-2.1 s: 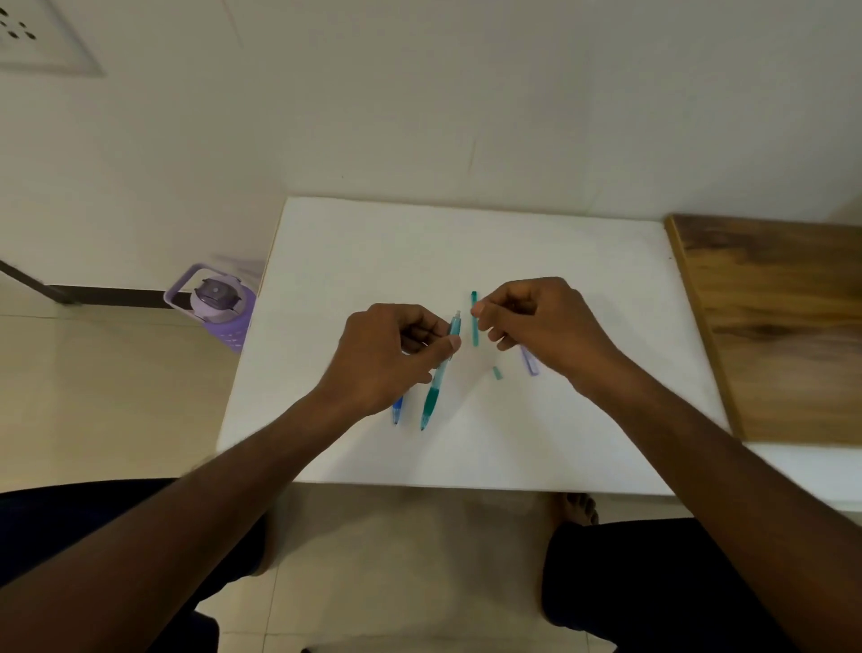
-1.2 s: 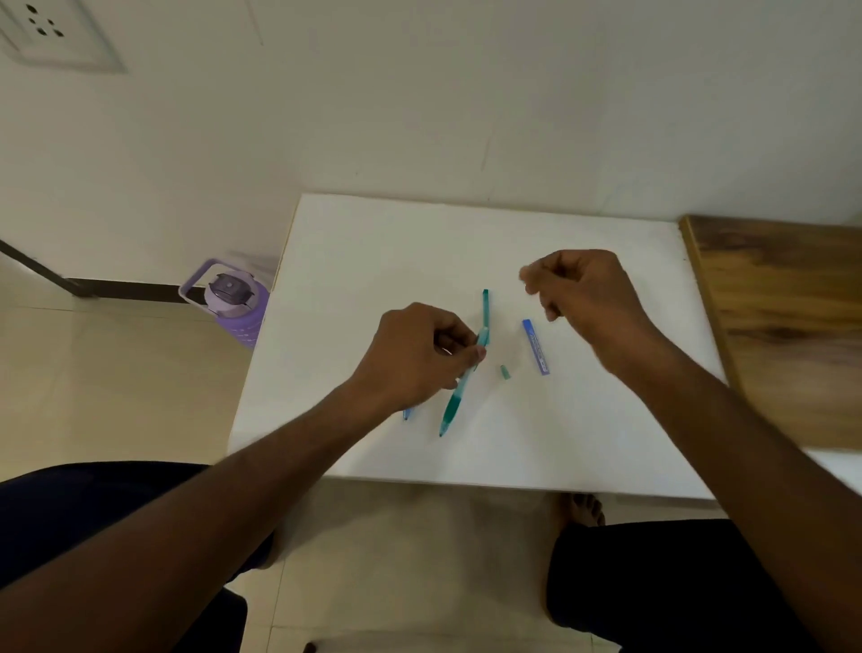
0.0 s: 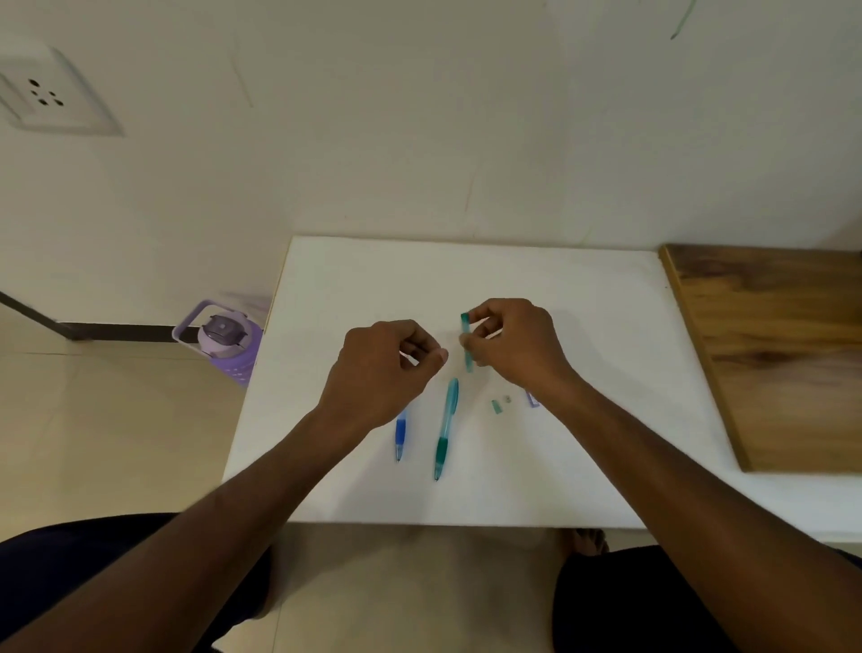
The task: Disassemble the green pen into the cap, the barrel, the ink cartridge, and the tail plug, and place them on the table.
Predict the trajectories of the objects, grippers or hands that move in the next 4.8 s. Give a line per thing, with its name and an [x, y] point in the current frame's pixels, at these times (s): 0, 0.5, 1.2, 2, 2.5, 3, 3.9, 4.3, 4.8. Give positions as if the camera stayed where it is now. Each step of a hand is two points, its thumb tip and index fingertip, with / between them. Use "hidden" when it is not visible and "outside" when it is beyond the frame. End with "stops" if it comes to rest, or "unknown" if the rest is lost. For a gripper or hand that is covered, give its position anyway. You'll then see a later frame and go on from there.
translucent green lead case: [467, 345] [458, 369] [443, 375] [449, 319] [451, 370] [459, 370] [487, 335] [479, 342] [503, 329]
dark green lead case cap: [465, 318] [464, 343] [493, 360] [486, 373] [482, 382] stops
thin pencil lead: hidden hidden hidden hidden hidden hidden [447, 317] [439, 320] [440, 339]
left hand: [446, 346]/[433, 349] [464, 371]/[458, 365] [453, 369]/[441, 365] [446, 311]/[443, 328] [340, 297]/[451, 289] [346, 300]/[455, 291] [427, 317]/[435, 317] [418, 313]/[422, 315] [424, 317]/[418, 319]
right hand: [459, 336]/[470, 323] [462, 357]/[464, 347] [492, 366]/[498, 363] [447, 334]/[453, 326] [433, 380]/[438, 356] [440, 381]/[446, 359] [476, 333]/[481, 320] [467, 341]/[471, 329] [495, 321]/[506, 321]

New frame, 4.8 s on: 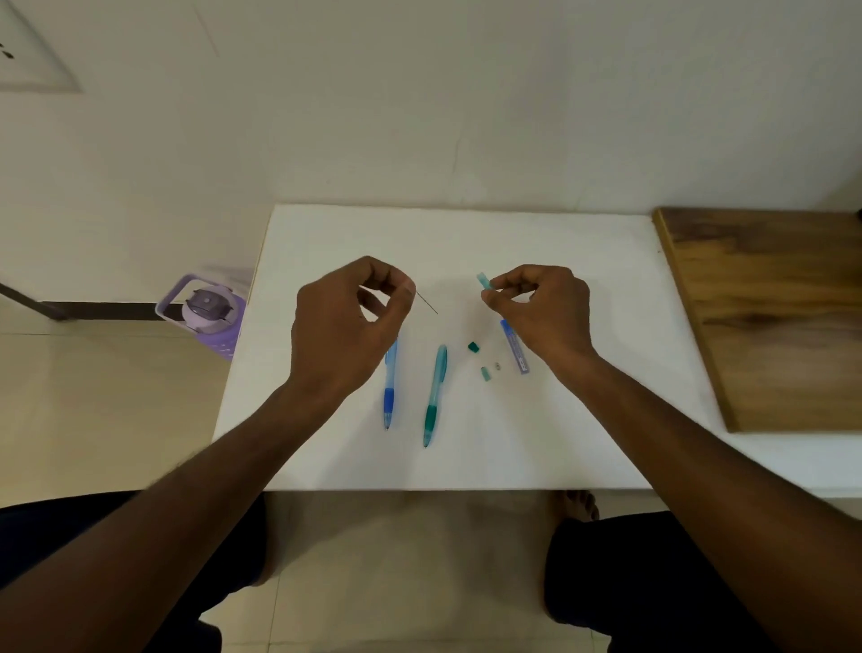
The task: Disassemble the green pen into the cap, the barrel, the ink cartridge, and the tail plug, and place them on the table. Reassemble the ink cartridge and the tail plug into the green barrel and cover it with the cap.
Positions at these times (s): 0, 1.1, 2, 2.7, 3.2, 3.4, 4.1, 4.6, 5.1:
green mechanical pencil: [435, 394] [435, 394] [431, 338] [430, 340] [430, 340] [430, 341] [425, 335] [421, 336] [426, 342]
translucent green lead case: [492, 294] [474, 328] stops
tiny white eraser plug: [497, 366] [497, 366] [497, 366] [497, 366] [497, 366] [497, 366] [497, 366] [496, 367] [470, 290]
thin pencil lead: [426, 302] [476, 285] [446, 276] [452, 282] [448, 284] hidden hidden hidden hidden
left hand: [409, 279]/[402, 281] [464, 364]/[432, 346] [447, 317]/[439, 311] [447, 322]/[438, 314] [449, 322]/[438, 313] [448, 323]/[438, 316] [438, 313]/[434, 307] [436, 312]/[431, 308] [448, 327]/[444, 318]
right hand: [484, 286]/[496, 285] [470, 293]/[470, 294] [462, 266]/[460, 269] [461, 275]/[459, 273] [461, 272]/[460, 269] [456, 279]/[458, 274] [467, 291]/[460, 276] [495, 354]/[494, 349] [483, 276]/[483, 285]

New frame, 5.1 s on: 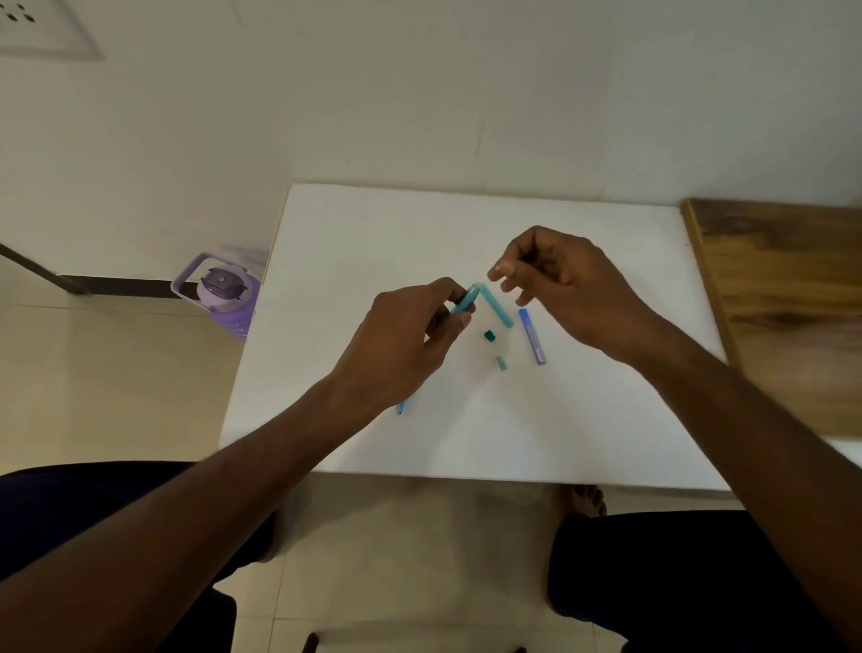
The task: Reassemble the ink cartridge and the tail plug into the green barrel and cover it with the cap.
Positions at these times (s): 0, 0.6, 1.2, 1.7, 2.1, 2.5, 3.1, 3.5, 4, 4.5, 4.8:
green mechanical pencil: [444, 327] [450, 325] [448, 331] [450, 327] [438, 326] [442, 329] [444, 331] [456, 328] [514, 298] [581, 341] [577, 351]
small translucent green pencil cap: [501, 362] [501, 362] [501, 362] [501, 362] [494, 318] [485, 264] [479, 289] [485, 284] [525, 247] [552, 297] hidden
tiny white eraser plug: [492, 275] [483, 283] [482, 304] [480, 286] [458, 274] [474, 281] hidden hidden hidden hidden hidden
left hand: [468, 312]/[463, 304] [466, 314]/[464, 305] [464, 318]/[463, 311] [461, 313]/[464, 307] [455, 308]/[443, 299] [466, 312]/[455, 302] [467, 319]/[462, 307] [476, 316]/[472, 304] [508, 289]/[498, 289] [500, 324]/[485, 312] [497, 325]/[487, 321]
right hand: [506, 261]/[505, 270] [495, 280]/[492, 287] [492, 303]/[495, 307] [486, 294]/[491, 298] [490, 363]/[501, 350] [493, 260]/[490, 255] [486, 286]/[483, 278] [494, 283]/[488, 274] [518, 262]/[521, 243] [540, 305]/[559, 288] [518, 280]/[530, 269]

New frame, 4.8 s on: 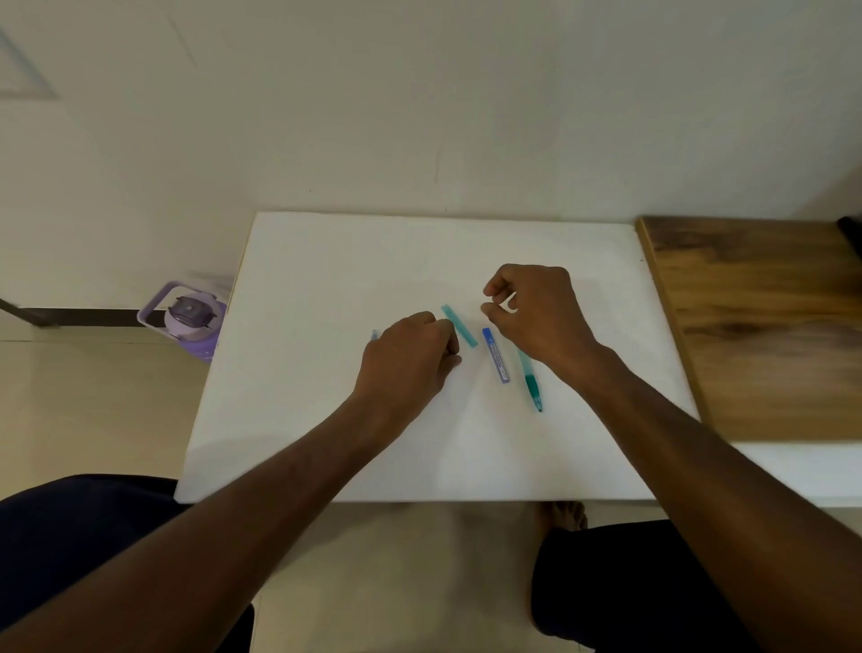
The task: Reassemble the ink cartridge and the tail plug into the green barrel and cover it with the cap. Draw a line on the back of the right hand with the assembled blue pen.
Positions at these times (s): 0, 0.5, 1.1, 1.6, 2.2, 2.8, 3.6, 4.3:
blue mechanical pencil: [374, 335] [374, 335] [374, 335] [374, 335] [374, 335] [392, 360] [339, 292] [349, 311]
translucent green lead case: [459, 326] [442, 322] [428, 344] [427, 351] [464, 344] [458, 359] [448, 359] [448, 359]
dark green lead case cap: hidden hidden [412, 320] [409, 336] [457, 317] [453, 324] [447, 334] [447, 334]
left hand: [459, 347]/[450, 343] [386, 312]/[384, 308] [404, 305]/[405, 303] [403, 329]/[403, 321] [383, 324]/[362, 329] [402, 344]/[382, 356] [297, 229]/[327, 291] [313, 243]/[329, 305]
right hand: [479, 302]/[491, 290] [454, 326]/[455, 319] [418, 325]/[419, 327] [417, 337]/[418, 338] [458, 332]/[471, 328] [446, 315]/[460, 323] [366, 399]/[375, 343] [341, 428]/[360, 356]

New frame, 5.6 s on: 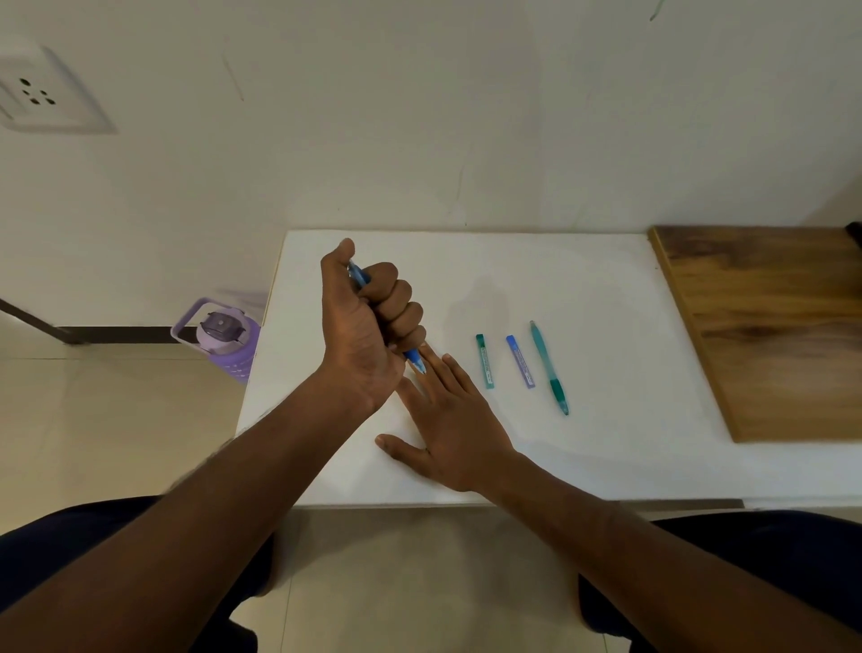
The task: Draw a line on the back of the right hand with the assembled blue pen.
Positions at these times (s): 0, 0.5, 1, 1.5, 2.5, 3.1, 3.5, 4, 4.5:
blue mechanical pencil: [387, 318] [390, 316] [391, 316] [391, 318] [388, 320] [384, 318] [387, 319] [387, 320] [370, 306]
left hand: [354, 249]/[368, 310] [359, 246]/[370, 309] [367, 247]/[374, 313] [364, 248]/[370, 313] [361, 252]/[367, 314] [355, 248]/[369, 314] [361, 249]/[370, 314] [358, 250]/[371, 315] [318, 229]/[350, 302]
right hand: [377, 430]/[390, 364] [378, 428]/[392, 365] [377, 429]/[392, 366] [375, 427]/[391, 364] [375, 431]/[389, 366] [374, 430]/[388, 364] [375, 429]/[389, 366] [374, 430]/[389, 368] [395, 415]/[400, 358]

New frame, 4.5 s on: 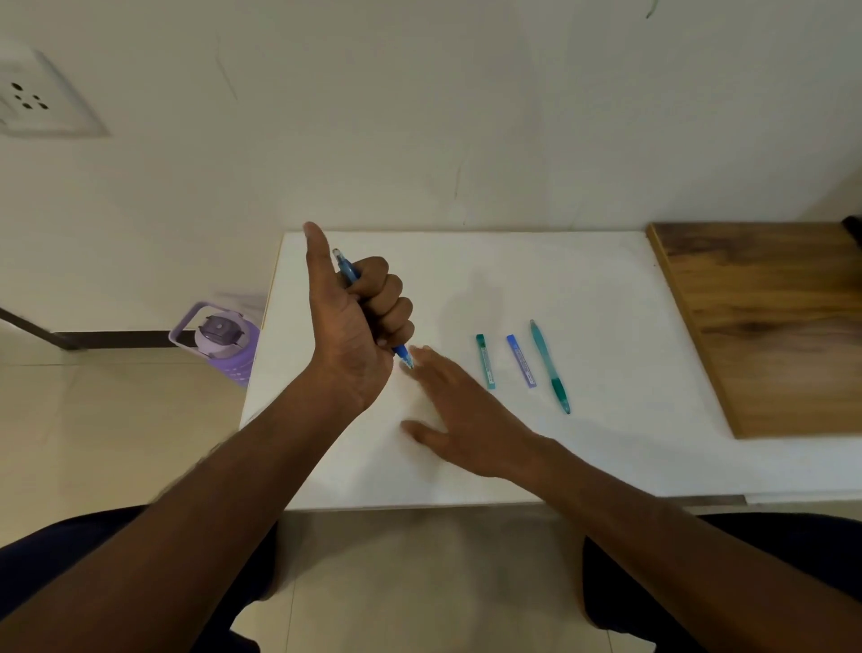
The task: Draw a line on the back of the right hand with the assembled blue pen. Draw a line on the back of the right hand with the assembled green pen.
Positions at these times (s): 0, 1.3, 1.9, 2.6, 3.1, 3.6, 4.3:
green mechanical pencil: [550, 366] [550, 366] [550, 366] [550, 366] [512, 330] [376, 308] [392, 307]
blue mechanical pencil: [373, 308] [422, 321] [433, 357] [430, 370] stops
small translucent green pencil cap: [533, 323] [533, 323] [533, 323] [509, 300] [493, 285] [357, 257] hidden
left hand: [320, 231]/[353, 304] [411, 277]/[445, 288] [410, 302]/[408, 310] [381, 343]/[384, 316] [413, 328]/[415, 312] [364, 268]/[386, 280] [359, 235]/[396, 275]
right hand: [399, 416]/[403, 359] [475, 302]/[466, 312] [425, 353]/[443, 345] [511, 303]/[523, 301] [499, 325]/[506, 306] [477, 348]/[474, 320] [483, 319]/[474, 290]

